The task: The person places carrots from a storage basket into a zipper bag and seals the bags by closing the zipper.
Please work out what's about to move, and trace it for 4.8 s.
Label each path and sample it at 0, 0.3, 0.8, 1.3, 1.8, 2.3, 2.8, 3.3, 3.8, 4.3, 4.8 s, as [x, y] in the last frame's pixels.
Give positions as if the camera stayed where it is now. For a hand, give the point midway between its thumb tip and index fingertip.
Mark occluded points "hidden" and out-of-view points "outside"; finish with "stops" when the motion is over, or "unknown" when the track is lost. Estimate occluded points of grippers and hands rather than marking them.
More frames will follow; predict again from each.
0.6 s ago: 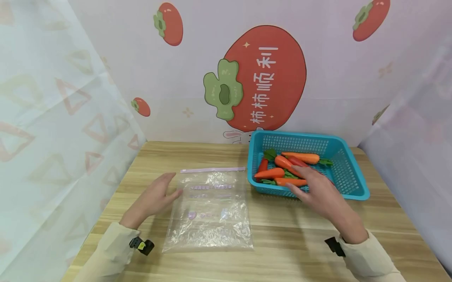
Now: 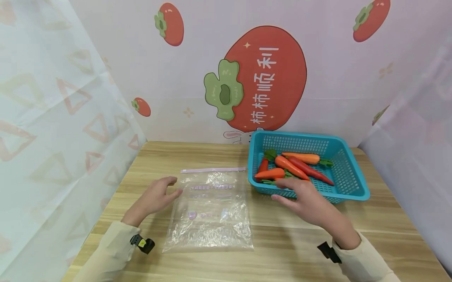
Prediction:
left hand: [178, 185] [177, 185] [174, 187] [172, 187] [173, 186] [176, 187] [176, 189] [174, 189] [171, 189] [169, 187] [167, 185]
right hand: [273, 193] [268, 199] [259, 207] [253, 209] [248, 203] [248, 205] [245, 205] [241, 201] stops

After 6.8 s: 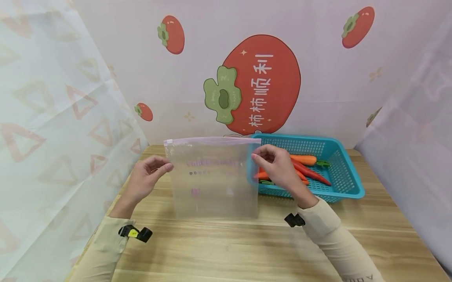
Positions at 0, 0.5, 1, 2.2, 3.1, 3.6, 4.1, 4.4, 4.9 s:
clear plastic zipper bag with pink slider: [214, 179] [209, 168] [203, 163] [210, 194] [220, 197] [215, 189] [218, 189] stops
left hand: [169, 166] [160, 157] [155, 157] [191, 181] [237, 204] [227, 196] [227, 189] [227, 189] [221, 181]
right hand: [253, 157] [247, 148] [242, 144] [246, 159] [245, 163] [251, 163] [249, 184] [237, 195] [239, 198]

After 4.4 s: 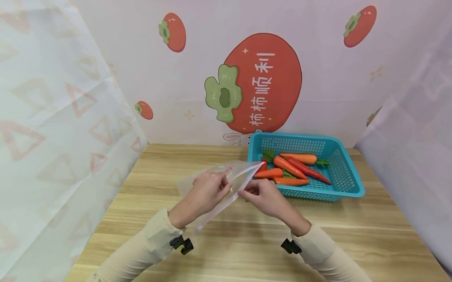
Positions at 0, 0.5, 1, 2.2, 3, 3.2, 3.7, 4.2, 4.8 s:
clear plastic zipper bag with pink slider: [220, 188] [220, 190] [221, 187] [222, 179] [212, 200] [214, 199] [219, 192] [224, 196] [225, 206]
left hand: [228, 188] [222, 180] [213, 170] [198, 171] [219, 180] [219, 178] [197, 169] [193, 177] [218, 181]
right hand: [238, 194] [240, 197] [247, 198] [262, 178] [240, 186] [246, 186] [261, 185] [271, 183] [268, 180]

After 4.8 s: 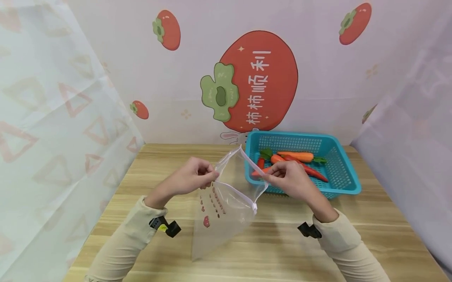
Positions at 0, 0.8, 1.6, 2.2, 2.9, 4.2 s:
clear plastic zipper bag with pink slider: [222, 205] [206, 212] [204, 213] [203, 212] stops
orange carrot with green leaves: [261, 172] [261, 172] [261, 172] [255, 174] [267, 165] [279, 158]
right hand: [265, 178] [264, 174] [258, 179] [257, 178] [263, 171] [285, 152]

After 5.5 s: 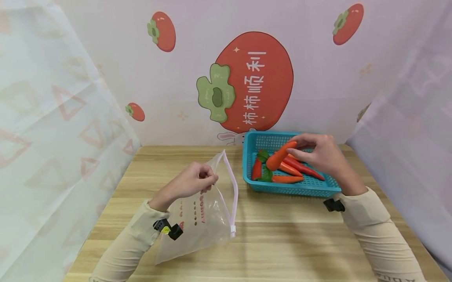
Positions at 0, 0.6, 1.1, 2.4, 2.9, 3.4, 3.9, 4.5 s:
orange carrot with green leaves: [279, 157] [272, 157] [264, 157] [251, 161] [245, 166] [239, 173] [233, 181] [199, 207]
right hand: [290, 150] [284, 149] [277, 148] [266, 151] [260, 156] [253, 163] [247, 174] [244, 179]

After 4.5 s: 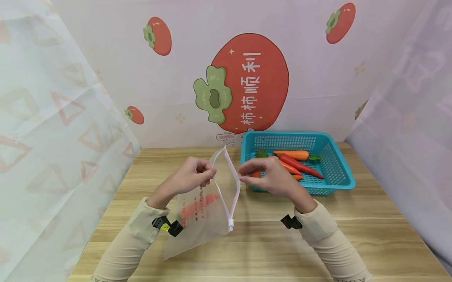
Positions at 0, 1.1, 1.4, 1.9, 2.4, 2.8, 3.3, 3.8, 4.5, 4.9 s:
orange carrot with green stalks: [297, 178] [297, 178] [297, 178] [297, 178] [297, 178] [297, 178] [277, 178] [278, 179] [276, 171] [280, 167]
right hand: [240, 178] [278, 171] [288, 172] [290, 176] [288, 178] [288, 180] [290, 182] [294, 180] [294, 168] [297, 165]

